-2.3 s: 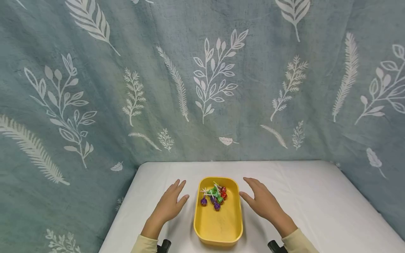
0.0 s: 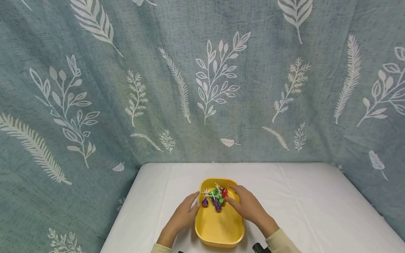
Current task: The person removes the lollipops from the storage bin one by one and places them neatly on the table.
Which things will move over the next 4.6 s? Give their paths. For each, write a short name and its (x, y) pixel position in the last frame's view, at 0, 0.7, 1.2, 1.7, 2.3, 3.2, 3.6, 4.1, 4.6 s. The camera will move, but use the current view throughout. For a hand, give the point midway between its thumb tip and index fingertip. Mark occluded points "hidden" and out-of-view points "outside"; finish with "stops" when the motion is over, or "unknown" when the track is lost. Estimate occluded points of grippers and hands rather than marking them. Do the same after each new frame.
right hand: (231, 189) (225, 191) (224, 193) (222, 198) (221, 204) (219, 208) (218, 208) (219, 207) (220, 204)

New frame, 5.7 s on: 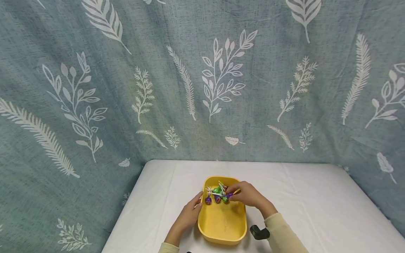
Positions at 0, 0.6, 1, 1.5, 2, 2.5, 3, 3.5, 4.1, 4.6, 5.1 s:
purple lollipop: (230, 195) (240, 194) (247, 195) (258, 195) (263, 197) stops
right hand: (232, 194) (242, 192) (248, 193) (259, 193) (265, 195) (266, 196) (265, 194) (265, 193) (263, 187) (256, 182) (248, 181)

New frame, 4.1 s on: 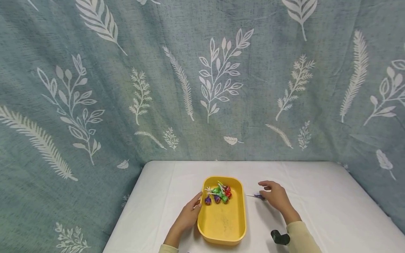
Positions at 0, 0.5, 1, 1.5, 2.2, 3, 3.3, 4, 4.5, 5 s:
red lollipop: (228, 195) (228, 195) (228, 195) (228, 195) (228, 195) hidden hidden (221, 195) stops
right hand: (262, 186) (255, 182) (247, 181) (240, 181) (234, 183) (232, 189) (231, 190) (226, 193) (223, 193) (223, 191)

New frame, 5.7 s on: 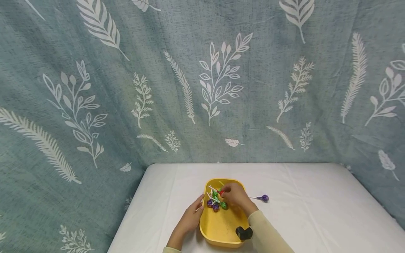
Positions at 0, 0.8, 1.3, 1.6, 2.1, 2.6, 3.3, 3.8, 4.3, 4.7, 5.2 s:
red lollipop: (221, 194) (229, 191) (237, 191) (241, 192) (249, 196) (254, 200) (262, 205) (266, 207) stops
right hand: (225, 191) (232, 187) (241, 188) (245, 189) (252, 192) (257, 195) (263, 200) (269, 202) stops

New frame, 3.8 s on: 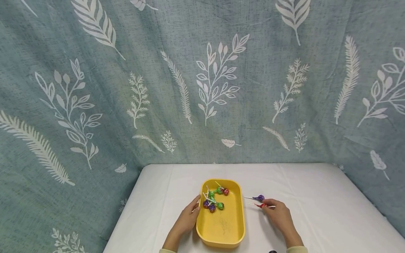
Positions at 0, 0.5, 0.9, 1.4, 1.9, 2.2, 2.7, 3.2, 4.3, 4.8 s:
right hand: (265, 201) (265, 202) (264, 202) (264, 202) (263, 199) (260, 196) (255, 191) (250, 187) (235, 185) (231, 185)

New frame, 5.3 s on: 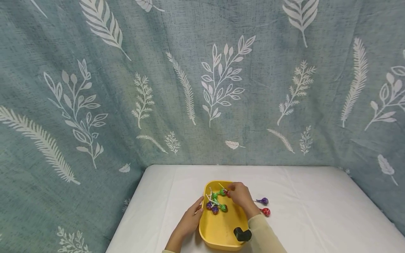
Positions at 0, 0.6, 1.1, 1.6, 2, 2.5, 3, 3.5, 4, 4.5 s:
right hand: (233, 188) (233, 190) (232, 192) (231, 192) (228, 192) (227, 192) (225, 191) (227, 187) (230, 186) (232, 186)

